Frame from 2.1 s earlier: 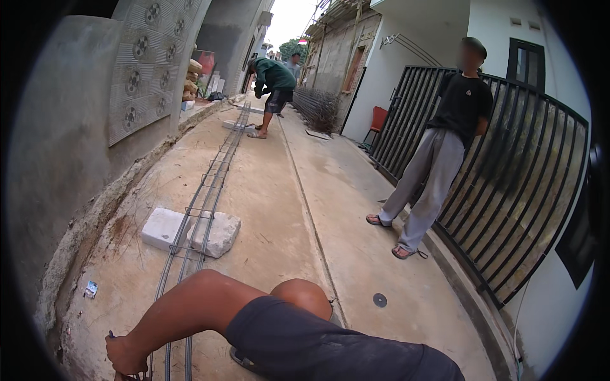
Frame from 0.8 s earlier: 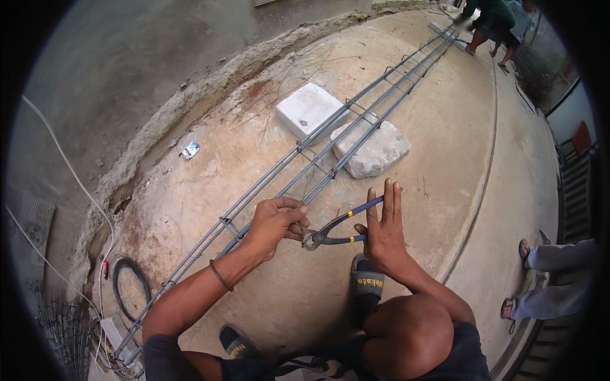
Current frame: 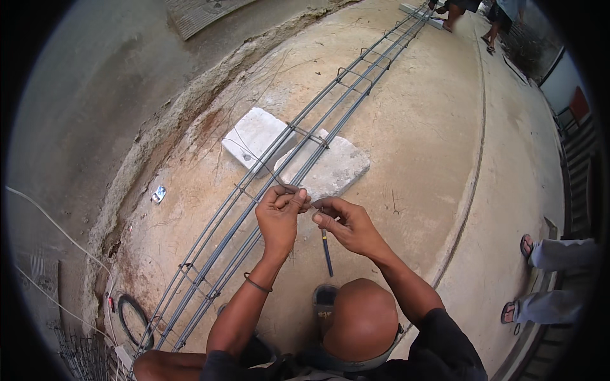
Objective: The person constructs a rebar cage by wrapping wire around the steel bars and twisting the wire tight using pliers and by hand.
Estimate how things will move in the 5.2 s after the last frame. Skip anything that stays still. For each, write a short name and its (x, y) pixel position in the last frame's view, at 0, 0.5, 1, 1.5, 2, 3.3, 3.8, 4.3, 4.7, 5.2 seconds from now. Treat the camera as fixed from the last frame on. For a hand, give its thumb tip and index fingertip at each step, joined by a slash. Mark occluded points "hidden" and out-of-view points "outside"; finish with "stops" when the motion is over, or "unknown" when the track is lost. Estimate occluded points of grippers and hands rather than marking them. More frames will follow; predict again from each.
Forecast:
long piece of tie wire: (286, 189) (318, 208) (258, 182) (285, 187) (291, 206) (336, 204) (288, 207) (276, 210) stops
left hand: (301, 190)/(298, 190) (271, 164)/(294, 158) (221, 145)/(239, 144) (244, 146)/(258, 144) (259, 146)/(271, 145) (338, 226)/(352, 236) (272, 212)/(266, 220) (273, 203)/(267, 210) (272, 205)/(262, 199) (274, 202)/(271, 203)
right hand: (319, 215)/(318, 207) (355, 229)/(355, 245) (289, 211)/(296, 201) (314, 218)/(323, 219) (303, 247)/(303, 232) (324, 178)/(316, 175) (303, 219)/(300, 216) (282, 210)/(278, 206) (277, 209)/(275, 204) (272, 217)/(275, 211)

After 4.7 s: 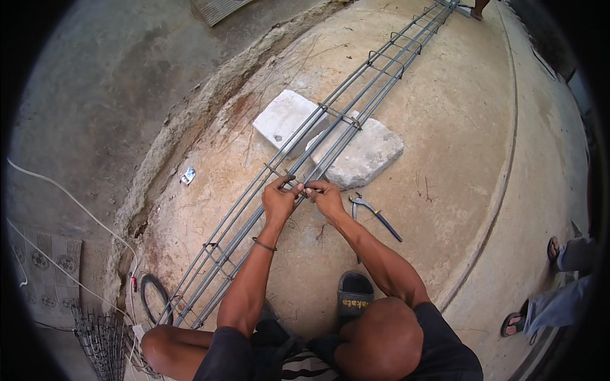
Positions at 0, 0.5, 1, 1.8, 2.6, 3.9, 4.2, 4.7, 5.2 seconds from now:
long piece of tie wire: (303, 190) (304, 190) (301, 192) (300, 193) (302, 197) (303, 197) (305, 194) (292, 176) (294, 190)
left hand: (302, 186)/(292, 180) (304, 183)/(301, 184) (299, 184)/(296, 185) (294, 207)/(303, 196) (308, 215)/(302, 211) (297, 198)/(290, 191) (299, 201)/(287, 191) (288, 181)/(290, 186) (288, 187)/(282, 196)
right hand: (306, 191)/(305, 186) (301, 199)/(305, 193) (303, 200)/(305, 194) (304, 193)/(302, 199) (302, 201)/(308, 194) (311, 205)/(312, 202) (313, 194)/(319, 198) (298, 166)/(299, 162) (300, 201)/(299, 196)

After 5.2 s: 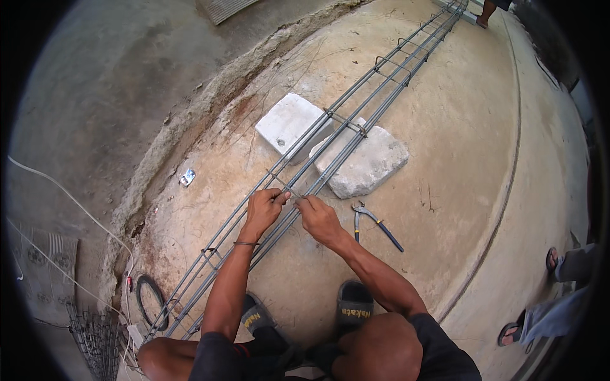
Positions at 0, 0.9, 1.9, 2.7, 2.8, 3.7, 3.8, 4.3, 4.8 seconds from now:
blue-handled pliers: (369, 227) (369, 227) (362, 227) (371, 225) (364, 212) (340, 197) (365, 190) (323, 162) (305, 184)
long piece of tie wire: (295, 197) (310, 161) (300, 199) (307, 191) (308, 193) (313, 192) (328, 187) (329, 184) (323, 195)
left hand: (288, 194)/(282, 202) (307, 180)/(299, 180) (293, 195)/(295, 199) (308, 187)/(300, 193) (309, 189)/(303, 195) (308, 194)/(310, 186) (325, 189)/(327, 182) (328, 191)/(330, 180) (328, 196)/(327, 193)
right hand: (301, 209)/(300, 204) (313, 134)/(319, 140) (359, 246)/(374, 225) (375, 226)/(374, 229) (375, 215)/(370, 218) (359, 205)/(352, 203) (379, 197)/(374, 193) (374, 165)/(354, 142) (349, 183)/(332, 167)

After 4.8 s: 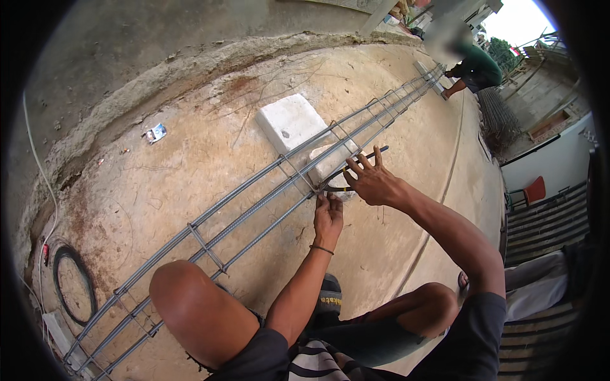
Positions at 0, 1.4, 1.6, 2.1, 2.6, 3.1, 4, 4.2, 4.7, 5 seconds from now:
blue-handled pliers: (347, 177) (351, 189) (350, 201) (351, 196) (344, 213) (347, 199) (337, 209) (349, 197) (344, 213) (341, 207)
left hand: (323, 194)/(323, 191) (332, 173)/(340, 183) (333, 177)/(333, 188) (336, 176)/(344, 178) (332, 188)/(333, 199) (336, 180)/(343, 184) (319, 187)/(324, 194) (335, 180)/(343, 182) (329, 183)/(328, 197) (330, 182)/(335, 191)
right hand: (364, 186)/(348, 171) (366, 199)/(363, 187) (363, 220)/(366, 200) (370, 207)/(371, 199) (356, 227)/(352, 234) (371, 217)/(367, 198) (340, 234)/(346, 234) (362, 202)/(366, 199) (349, 230)/(345, 232) (351, 221)/(354, 209)

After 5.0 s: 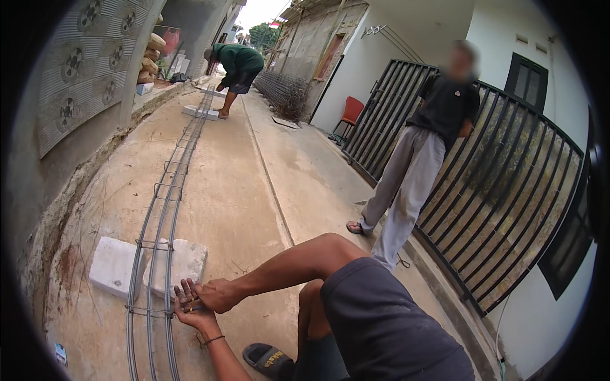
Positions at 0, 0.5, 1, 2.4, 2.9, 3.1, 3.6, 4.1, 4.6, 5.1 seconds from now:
blue-handled pliers: (193, 305) (202, 305) (198, 298) (203, 312) (206, 301) (208, 310) (197, 295) (196, 286) (218, 291) (232, 292)
left hand: (170, 295)/(179, 297) (174, 297)/(183, 306) (175, 295)/(182, 295) (182, 301)/(191, 302) (182, 292)/(190, 299) (186, 295)/(194, 303) (178, 293)/(179, 287) (175, 305)/(182, 297) (203, 286)/(200, 287) (210, 291)/(211, 285)
right hand: (211, 305)/(204, 294) (219, 317)/(225, 317) (220, 293)/(216, 281) (227, 322)/(233, 316) (224, 305)/(220, 292) (222, 315)/(226, 316) (217, 293)/(198, 279) (221, 286)/(216, 282) (231, 295)/(222, 301) (256, 282)/(240, 301)

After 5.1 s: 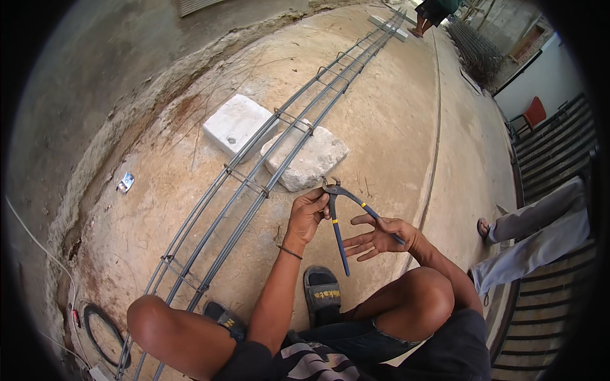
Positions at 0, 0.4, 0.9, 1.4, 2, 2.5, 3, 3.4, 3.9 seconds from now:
blue-handled pliers: (349, 211) (336, 226) stops
short piece of tie wire: (367, 187) (367, 187) (367, 187) (362, 179) (268, 164) (217, 177) (227, 154) (239, 164) (235, 168)
left hand: (327, 196)/(331, 190) (294, 198)/(294, 192) (430, 293)/(436, 281) (278, 152)/(283, 143) (258, 162)/(256, 160) (210, 177)/(212, 177) (219, 160)/(221, 161) (221, 172)/(222, 182) (229, 167)/(232, 179)
right hand: (380, 218)/(349, 225) (356, 236)/(347, 238) (366, 196)/(367, 195) (364, 185)/(367, 188) (275, 168)/(275, 164) (223, 176)/(227, 171) (233, 147)/(236, 145) (259, 153)/(260, 153) (240, 168)/(248, 170)

